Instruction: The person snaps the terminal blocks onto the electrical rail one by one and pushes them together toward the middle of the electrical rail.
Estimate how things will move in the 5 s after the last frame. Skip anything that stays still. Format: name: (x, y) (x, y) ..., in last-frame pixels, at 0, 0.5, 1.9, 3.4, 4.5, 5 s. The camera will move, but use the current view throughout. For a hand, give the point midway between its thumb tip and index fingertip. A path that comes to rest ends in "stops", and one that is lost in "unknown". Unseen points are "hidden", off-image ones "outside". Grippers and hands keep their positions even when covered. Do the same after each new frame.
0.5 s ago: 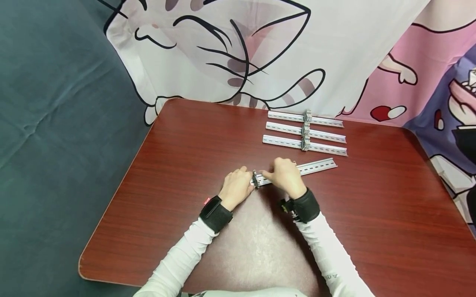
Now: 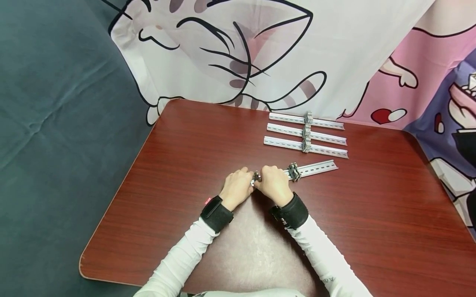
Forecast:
slotted metal DIN rail: (295, 173) (295, 173) (295, 173) (295, 173) (301, 174) (307, 168)
gray terminal block: (257, 177) (268, 175) (288, 172) (289, 172) (296, 172) (304, 165)
group of gray terminal blocks: (294, 172) (294, 172) hidden hidden (300, 171) (307, 165)
left hand: (245, 184) (247, 185) (246, 186) (247, 187) (235, 186) (233, 183)
right hand: (254, 184) (264, 180) (287, 175) (288, 174) (297, 168) (304, 163)

